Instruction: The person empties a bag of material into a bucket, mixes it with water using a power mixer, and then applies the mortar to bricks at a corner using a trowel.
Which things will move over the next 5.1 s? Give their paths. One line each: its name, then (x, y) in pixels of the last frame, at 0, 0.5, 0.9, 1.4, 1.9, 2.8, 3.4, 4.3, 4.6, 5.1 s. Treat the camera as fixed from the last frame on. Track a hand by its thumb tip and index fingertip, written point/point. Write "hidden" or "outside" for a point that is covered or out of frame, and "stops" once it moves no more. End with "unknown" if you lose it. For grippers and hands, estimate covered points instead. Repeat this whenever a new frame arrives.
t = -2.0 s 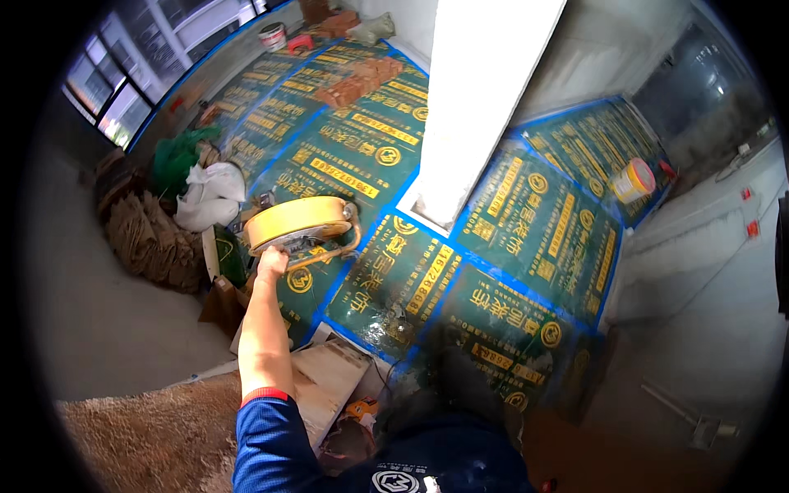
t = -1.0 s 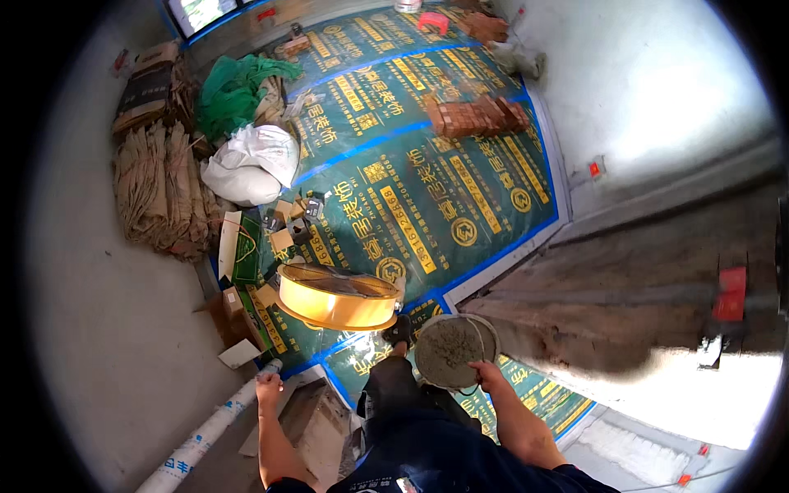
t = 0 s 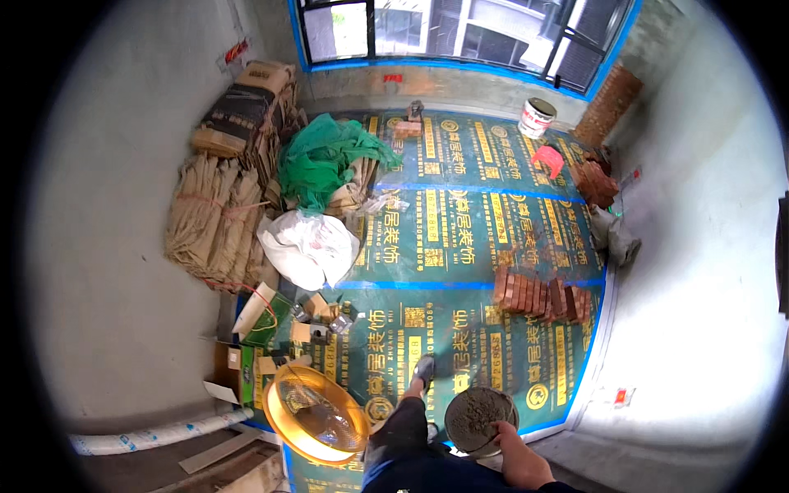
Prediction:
small gray bucket of wet mortar: (481, 420) (524, 357) (523, 299) (537, 231) (537, 192) (519, 124) (505, 111) stops
left hand: (192, 431)/(196, 436) (263, 186)/(264, 187) (315, 102)/(319, 103) (425, 32)/(423, 34) (399, 40)/(399, 40) (422, 44)/(421, 44) (459, 48)/(456, 50) (549, 96)/(549, 99) (551, 97)/(550, 99) (557, 105)/(556, 108)
right hand: (490, 425)/(492, 428) (536, 373)/(531, 376) (529, 312)/(524, 316) (537, 219)/(534, 225) (538, 186)/(536, 193) (518, 120)/(519, 122) (500, 106)/(500, 108) (616, 166)/(614, 166) (600, 143)/(598, 145) (615, 136)/(615, 140)

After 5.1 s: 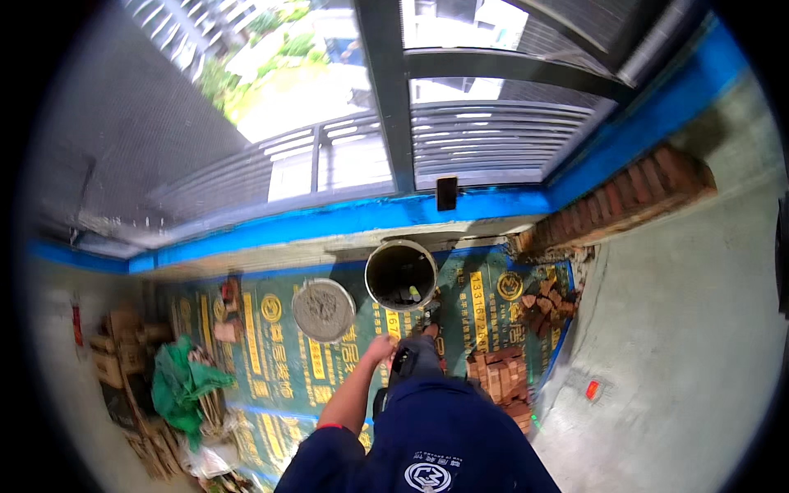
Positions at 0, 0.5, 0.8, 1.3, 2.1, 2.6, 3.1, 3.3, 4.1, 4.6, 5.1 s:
narrow steel brick trowel: hidden hidden hidden hidden hidden hidden (403, 311) (383, 316) (394, 311) stops
green-handled trowel: (412, 292) (412, 292) (412, 292) (412, 292) (412, 292) (412, 292) (412, 292) (417, 289) (410, 252) (425, 274) (426, 273)
left hand: (402, 342)/(401, 345) (395, 360)/(395, 356) (429, 394)/(430, 391) (450, 402)/(448, 398) (411, 352)/(411, 349) (438, 341)/(435, 340) (415, 308)/(420, 309) (399, 317)/(404, 319) (405, 307)/(409, 312) stops
right hand: (510, 436)/(511, 436) (551, 317)/(548, 319) (551, 264)/(548, 264) (504, 249)/(504, 250) (432, 279)/(433, 270) (436, 270)/(439, 267) (425, 301)/(431, 300) (424, 288)/(433, 284) (424, 256)/(426, 254) (433, 289)/(435, 287) (436, 275)/(440, 275)

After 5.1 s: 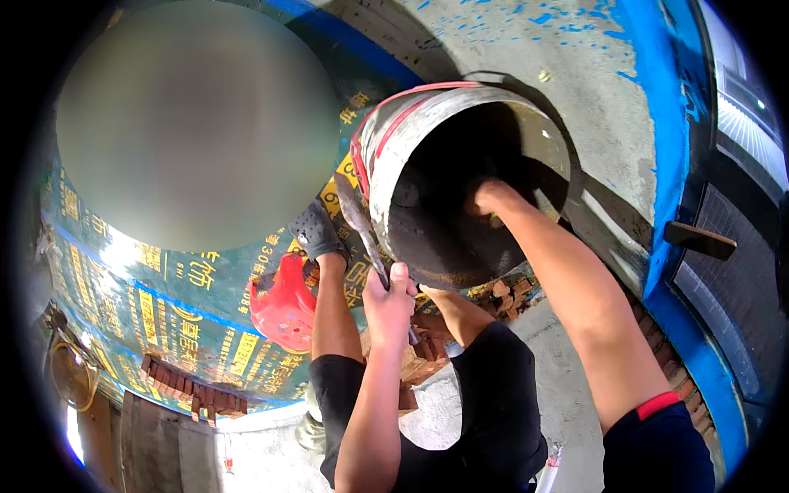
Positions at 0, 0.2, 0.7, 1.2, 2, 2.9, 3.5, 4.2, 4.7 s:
narrow steel brick trowel: (367, 240) (364, 243) (364, 252) (362, 250) (367, 247) (350, 255) (354, 254) stops
green-handled trowel: (466, 190) (458, 207) (491, 150) (468, 147) (427, 143) (461, 202) (418, 208) (463, 185) (443, 191)
right hand: (475, 206)/(474, 203) (459, 237)/(458, 231) (492, 179)/(491, 169) (454, 154)/(455, 153) (437, 177)/(436, 175) (472, 221)/(474, 226) (453, 249)/(448, 209) (486, 228)/(485, 222) (456, 206)/(455, 200)

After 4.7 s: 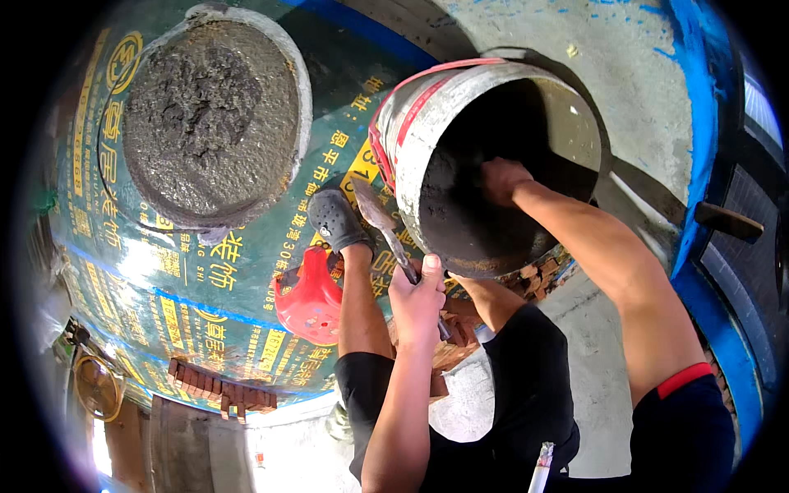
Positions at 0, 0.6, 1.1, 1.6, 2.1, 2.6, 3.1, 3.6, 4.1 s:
narrow steel brick trowel: (391, 240) (385, 236) (376, 265) (572, 381) (682, 435) (722, 451) (731, 430) (738, 421) (736, 410)
green-handled trowel: (475, 173) (461, 161) (519, 206) (593, 440) outside (688, 475) (716, 420) (718, 425) (706, 449)
left hand: (430, 253)/(430, 270) (425, 252)/(425, 269) (421, 277)/(422, 292) (418, 424)/(413, 409) (566, 435)/(556, 426) (705, 473)/(708, 461) (727, 436)/(731, 427) (735, 438)/(736, 428) (735, 429)/(736, 415)
right hand: (489, 188)/(487, 181) (478, 181)/(485, 172) (546, 242)/(556, 226) (582, 470)/(589, 437) outside (680, 480)/(674, 481) (722, 419)/(716, 413) (723, 425)/(717, 420) (708, 457)/(700, 448)

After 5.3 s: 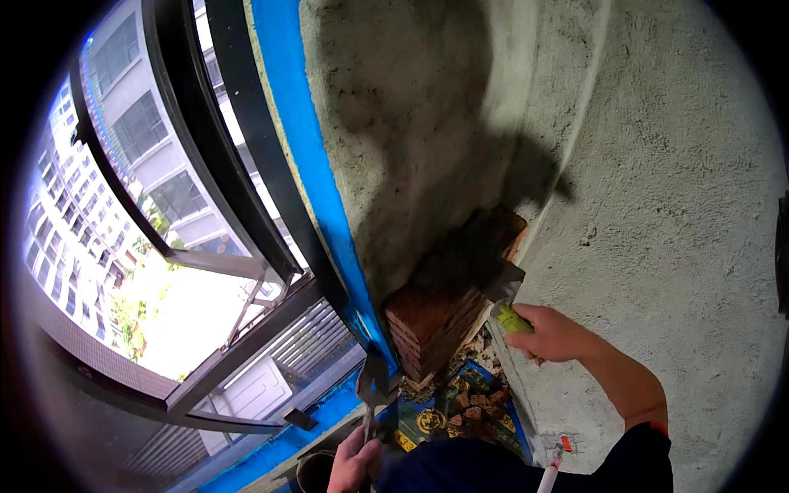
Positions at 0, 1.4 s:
narrow steel brick trowel: (371, 404) (405, 371)
green-handled trowel: (504, 302) (530, 266)
left hand: (374, 440)/(375, 427) (425, 409)/(414, 385)
right hand: (510, 341)/(511, 324) (538, 271)/(549, 274)

